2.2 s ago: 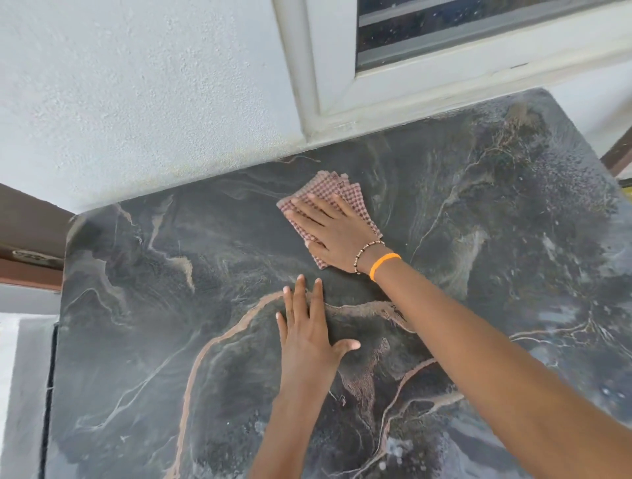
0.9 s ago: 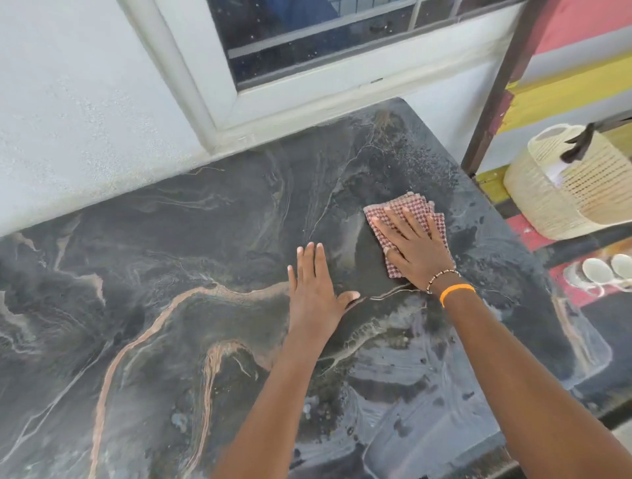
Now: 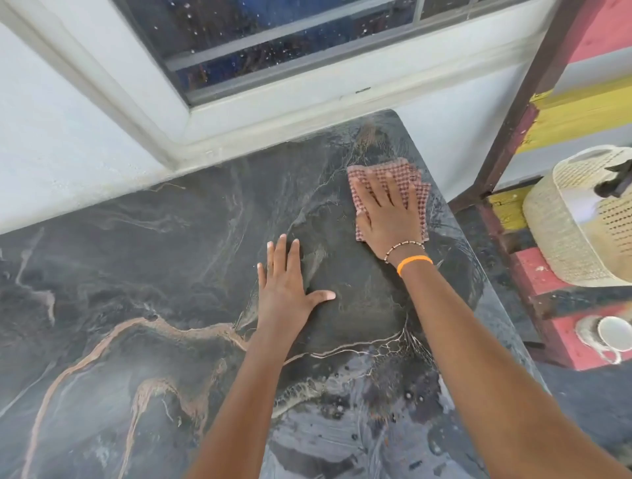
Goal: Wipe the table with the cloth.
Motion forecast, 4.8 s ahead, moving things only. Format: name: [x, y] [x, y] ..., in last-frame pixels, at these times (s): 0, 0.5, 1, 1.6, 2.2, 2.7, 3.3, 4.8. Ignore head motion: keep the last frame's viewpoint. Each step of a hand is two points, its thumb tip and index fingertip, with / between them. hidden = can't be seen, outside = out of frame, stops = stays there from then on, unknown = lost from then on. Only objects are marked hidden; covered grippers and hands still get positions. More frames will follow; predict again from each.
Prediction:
red checkered cloth: [389, 198] [346, 226] [414, 190] [334, 151] [389, 187] [393, 140] [274, 237] [472, 312]
left hand: [334, 285]/[292, 235] [330, 282]/[288, 233] [332, 258]/[287, 211] [332, 260]/[288, 210] [332, 256]/[285, 211] [335, 271]/[297, 217] [308, 334]/[250, 287] [295, 467]/[232, 400]
right hand: [362, 213]/[358, 181] [318, 251]/[313, 222] [387, 190]/[404, 160] [309, 167]/[302, 136] [356, 198]/[360, 163] [373, 139]/[390, 112] [252, 272]/[239, 237] [437, 326]/[443, 281]

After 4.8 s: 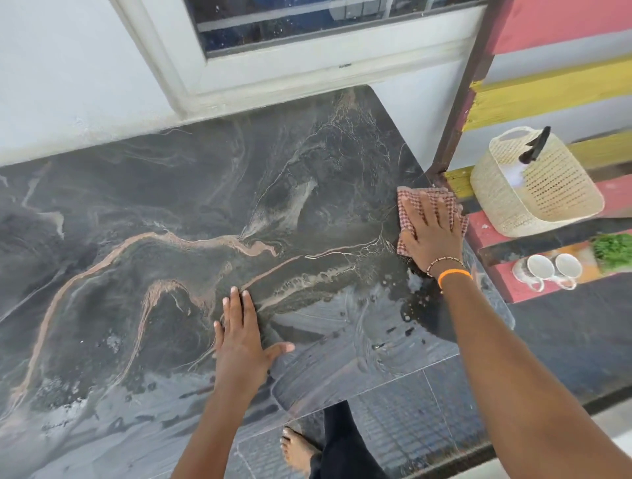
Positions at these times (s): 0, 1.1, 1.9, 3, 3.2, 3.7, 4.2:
red checkered cloth: [431, 217] [295, 279] [204, 243] [166, 306] [129, 259] [43, 303] [43, 318]
left hand: [294, 336]/[239, 286] [208, 374]/[136, 338] [167, 343]/[101, 310] [91, 353]/[46, 318] [44, 369]/[0, 336] outside outside
right hand: [405, 230]/[408, 199] [276, 302]/[277, 264] [178, 259]/[177, 227] [133, 335]/[147, 302] [98, 279]/[107, 247] [23, 336]/[21, 307] outside/[28, 311]

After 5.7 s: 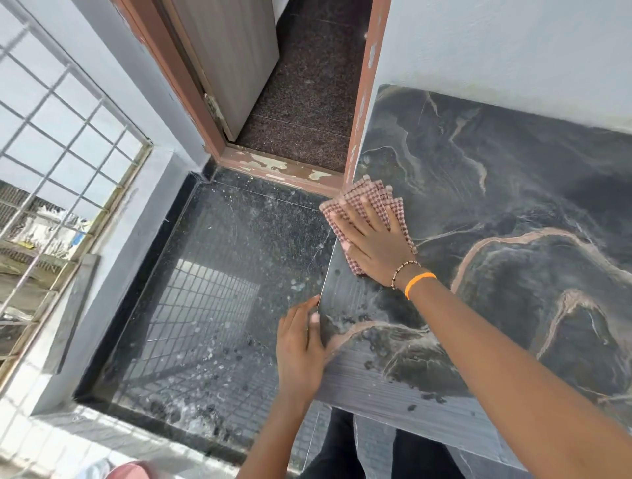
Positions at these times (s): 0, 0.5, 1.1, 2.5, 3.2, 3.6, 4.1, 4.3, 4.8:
red checkered cloth: [367, 222] [420, 328] [354, 281] [451, 392] [388, 395] [606, 441] [464, 355] [541, 349] outside
left hand: [314, 311]/[318, 295] [304, 314]/[317, 296] [285, 317]/[307, 310] [296, 388]/[299, 369] [314, 424]/[313, 413] [417, 431]/[408, 425] [413, 440]/[409, 427] [447, 453]/[455, 429] [487, 459]/[493, 446]
right hand: [347, 241]/[336, 213] [386, 342]/[390, 308] [336, 316]/[319, 280] [414, 401]/[421, 359] [370, 438]/[356, 392] [569, 447]/[572, 403] [436, 376]/[429, 335] [507, 357]/[512, 321] [618, 459]/outside

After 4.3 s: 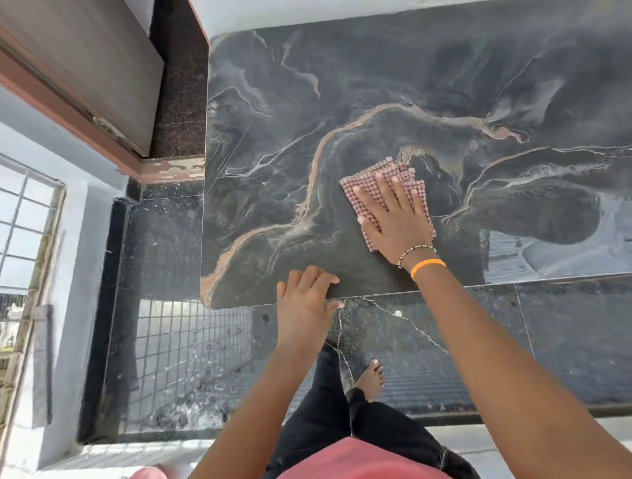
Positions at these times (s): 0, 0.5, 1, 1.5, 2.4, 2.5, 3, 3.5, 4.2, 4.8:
red checkered cloth: [387, 200] [495, 257] [474, 211] [545, 255] outside [589, 252] outside outside outside outside
left hand: [336, 307]/[331, 284] [369, 299]/[363, 284] [414, 294]/[409, 277] [444, 284]/[436, 267] [513, 276]/[517, 239] [517, 275]/[519, 236] [620, 267]/[631, 200] outside outside outside
right hand: [365, 217]/[362, 189] [459, 255]/[475, 235] [461, 222]/[457, 194] [520, 262]/[526, 237] [616, 254]/[629, 232] [576, 257]/[577, 231] outside outside outside outside

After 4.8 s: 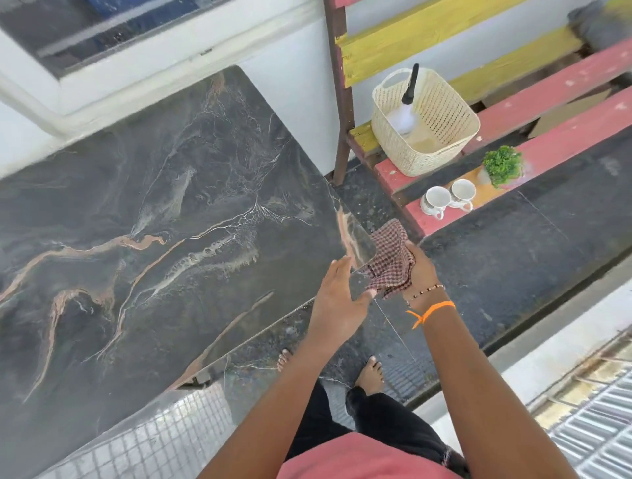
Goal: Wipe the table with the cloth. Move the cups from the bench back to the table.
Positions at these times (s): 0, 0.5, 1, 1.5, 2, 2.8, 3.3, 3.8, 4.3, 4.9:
red checkered cloth: [388, 259] [434, 184] [436, 142] [427, 131] [428, 137] [426, 142] stops
white cup: [436, 201] [436, 201] [436, 201] [436, 201] [436, 201] [436, 200] [439, 177] [333, 182] [138, 339] outside
white cup: [461, 194] [461, 194] [461, 194] [461, 194] [461, 194] [460, 193] [465, 172] [370, 155] [177, 272] outside
left hand: [373, 286]/[352, 250] [442, 200]/[436, 201] [421, 122]/[429, 125] [430, 123]/[418, 126] [428, 118]/[412, 122] [446, 213]/[444, 210] [446, 182]/[460, 181] [349, 191]/[372, 195] [153, 351]/[179, 350] outside
right hand: [406, 243]/[386, 243] [442, 170]/[411, 184] [456, 133]/[452, 134] [448, 121]/[438, 119] [449, 125]/[438, 130] [469, 204]/[464, 209] [468, 184]/[467, 188] [379, 172]/[391, 183] [191, 275]/[203, 299] outside

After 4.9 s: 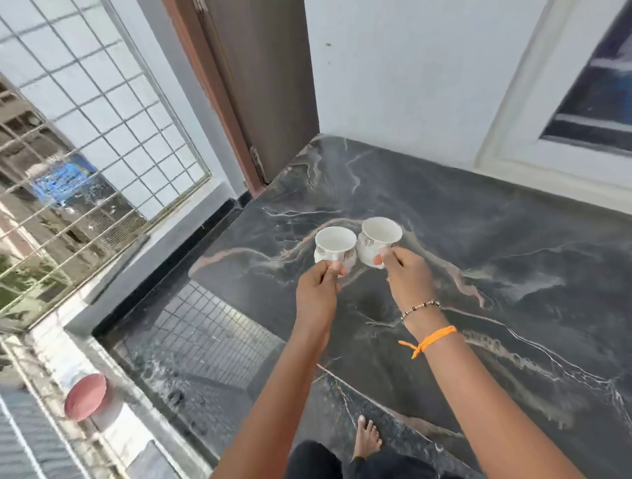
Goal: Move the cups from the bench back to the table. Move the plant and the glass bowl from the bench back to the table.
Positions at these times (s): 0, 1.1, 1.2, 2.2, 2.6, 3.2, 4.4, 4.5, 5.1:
white cup: [335, 248] [314, 140] [315, 140] [321, 141] [321, 141] hidden hidden hidden hidden
white cup: [379, 240] [335, 144] [337, 146] [342, 147] [342, 147] hidden hidden hidden hidden
left hand: [335, 260]/[347, 276] [304, 142]/[303, 146] [306, 142]/[305, 146] [302, 164]/[305, 165] [371, 199]/[375, 201] outside outside outside outside
right hand: [383, 249]/[373, 264] [329, 150]/[326, 160] [331, 154]/[329, 162] [332, 165]/[330, 169] [407, 220]/[400, 218] outside outside outside outside

